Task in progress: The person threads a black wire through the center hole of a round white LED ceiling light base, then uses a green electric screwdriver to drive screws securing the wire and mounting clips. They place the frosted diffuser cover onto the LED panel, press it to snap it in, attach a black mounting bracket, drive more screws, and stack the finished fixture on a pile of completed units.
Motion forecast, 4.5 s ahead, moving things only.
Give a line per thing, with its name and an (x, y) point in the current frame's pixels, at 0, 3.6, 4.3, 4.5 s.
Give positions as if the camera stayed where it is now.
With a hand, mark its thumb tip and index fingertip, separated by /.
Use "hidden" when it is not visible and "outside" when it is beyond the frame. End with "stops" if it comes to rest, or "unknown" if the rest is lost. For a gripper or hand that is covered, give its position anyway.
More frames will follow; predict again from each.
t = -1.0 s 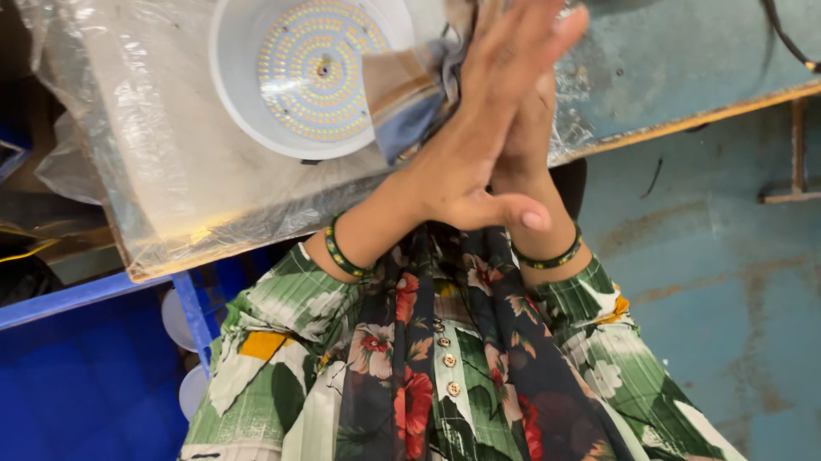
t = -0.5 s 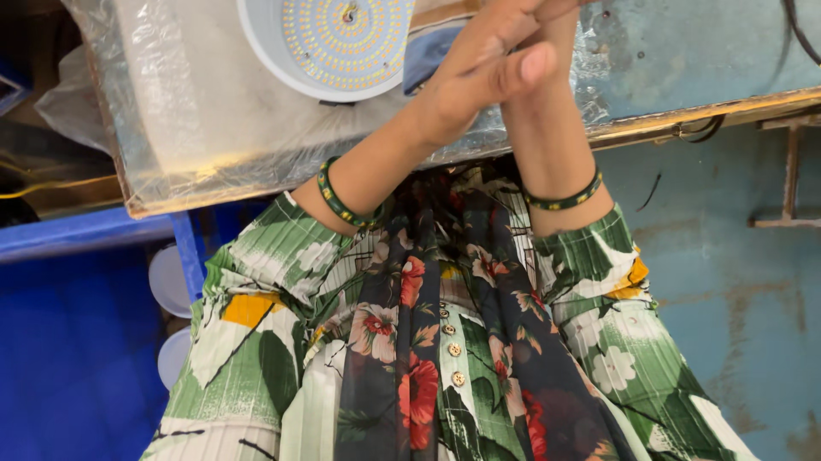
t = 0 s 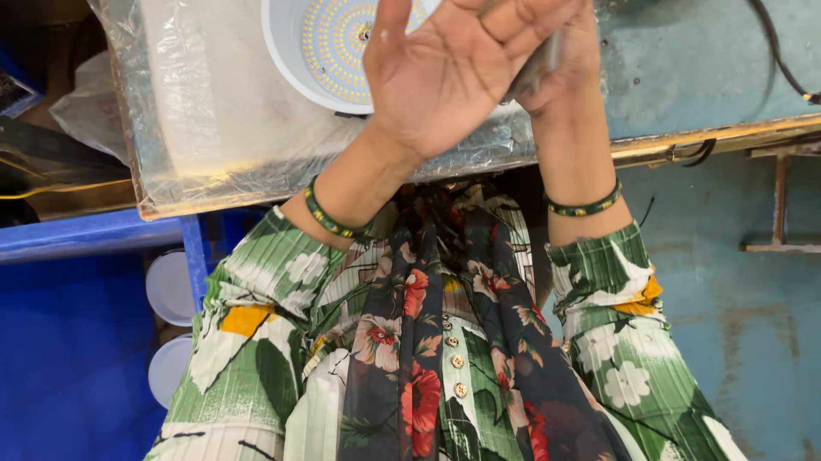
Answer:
blue and brown checked cloth: (539, 64) (576, 23) (593, 94) (595, 98)
left hand: outside (489, 18)/(507, 9) (453, 179)/(448, 175) (441, 157)/(431, 151)
right hand: outside (669, 9)/outside (632, 17)/outside (622, 24)/outside

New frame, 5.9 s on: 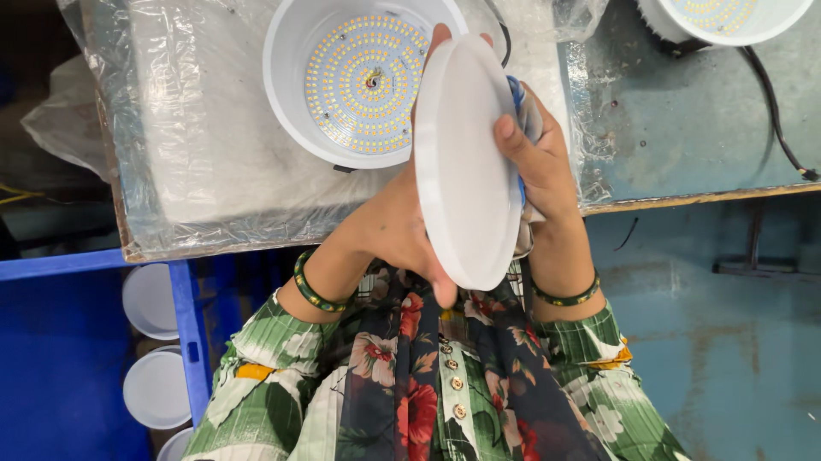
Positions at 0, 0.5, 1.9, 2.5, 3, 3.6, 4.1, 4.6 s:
blue and brown checked cloth: (525, 128) (570, 163) (479, 187) (640, 31) stops
round frosted white diffuser cover: (468, 161) (423, 159) (448, 201) (127, 97) (149, 100) (263, 140) (454, 168) (486, 69)
left hand: (444, 296)/(483, 128) (437, 304)/(401, 40) (420, 327)/(422, 104) (151, 236)/outside (203, 160)/outside (246, 289)/(289, 25) (401, 275)/(504, 106) (406, 136)/(403, 3)
right hand: (500, 127)/(486, 95) (585, 152)/(576, 104) (476, 225)/(452, 210) (442, 285)/(433, 277) (446, 185)/(448, 166) (478, 273)/(455, 227) (538, 211)/(491, 38) (563, 147)/(590, 16)

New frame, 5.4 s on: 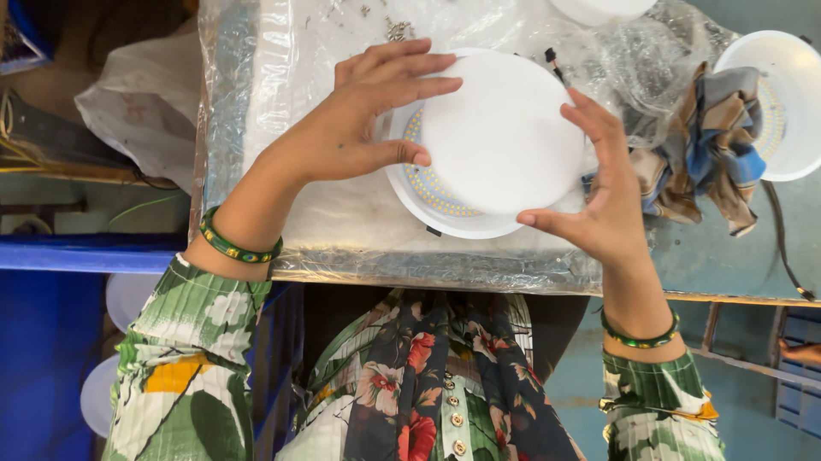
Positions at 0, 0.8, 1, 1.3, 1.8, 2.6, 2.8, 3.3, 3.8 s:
round frosted white diffuser cover: (503, 133) (501, 139) (490, 141) (482, 141) (484, 143) (479, 138) (480, 139) (475, 147) (473, 150)
left hand: (429, 173)/(457, 89) (432, 164)/(443, 84) (420, 184)/(442, 101) (417, 185)/(439, 113) (431, 193)/(450, 115) (439, 181)/(447, 100) (438, 185)/(450, 106) (429, 206)/(438, 129) (433, 202)/(434, 136)
right hand: (517, 220)/(565, 115) (546, 210)/(559, 120) (513, 226)/(545, 123) (498, 229)/(532, 128) (497, 234)/(508, 145) (499, 235)/(522, 132) (501, 238)/(521, 140) (499, 239)/(510, 151) (491, 237)/(498, 173)

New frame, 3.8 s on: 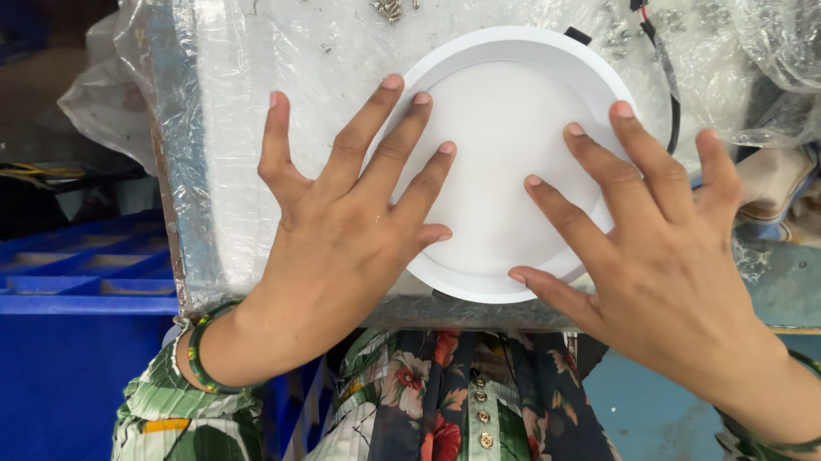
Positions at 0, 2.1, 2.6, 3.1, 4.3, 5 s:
round white LED light housing with black wire: (508, 164) hidden hidden (612, 202) (610, 349) (599, 351)

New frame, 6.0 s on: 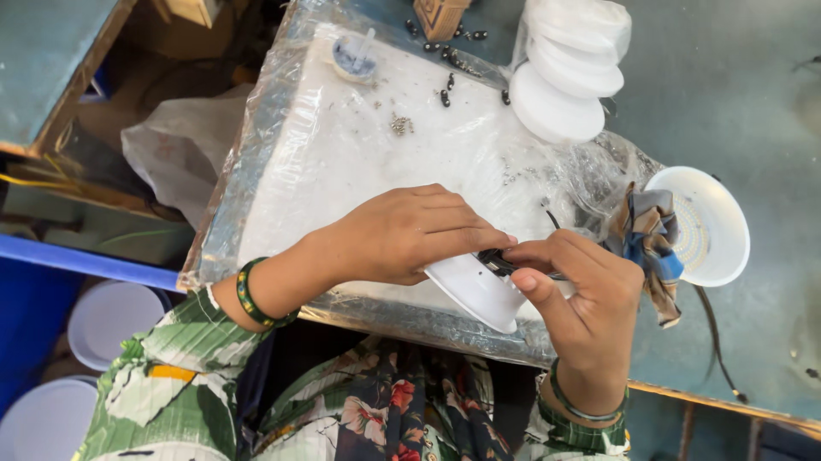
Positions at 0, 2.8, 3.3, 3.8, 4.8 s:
round white LED light housing with black wire: (477, 279) hidden hidden (478, 169) (499, 269)

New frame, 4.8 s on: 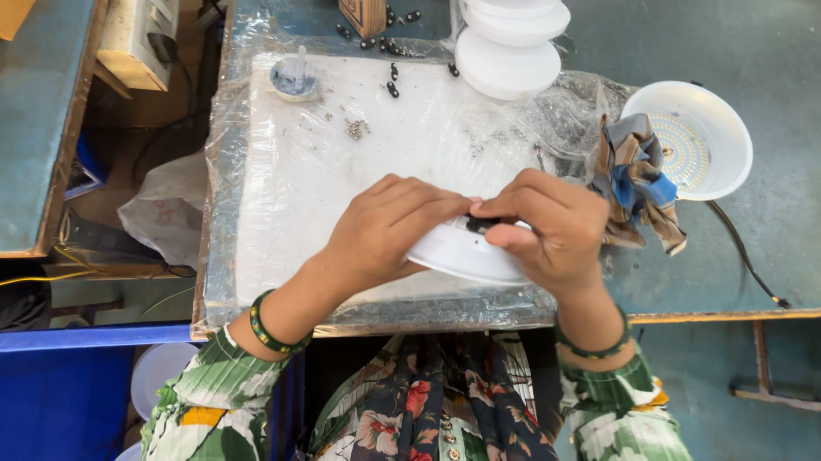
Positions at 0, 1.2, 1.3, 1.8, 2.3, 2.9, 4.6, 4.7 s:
round white LED light housing with black wire: (468, 243) (467, 258) (467, 259) (436, 251) (438, 255) (442, 258) (484, 155) (480, 157)
left hand: (458, 253)/(471, 201) (461, 250)/(467, 211) (463, 252)/(468, 211) (436, 239)/(430, 209) (434, 244)/(432, 214) (443, 252)/(440, 218) unknown
right hand: (480, 235)/(483, 204) (490, 253)/(482, 214) (493, 255)/(483, 214) (430, 227)/(444, 208) (443, 230)/(453, 208) (457, 241)/(462, 211) (448, 247)/(515, 198) (441, 245)/(509, 193)

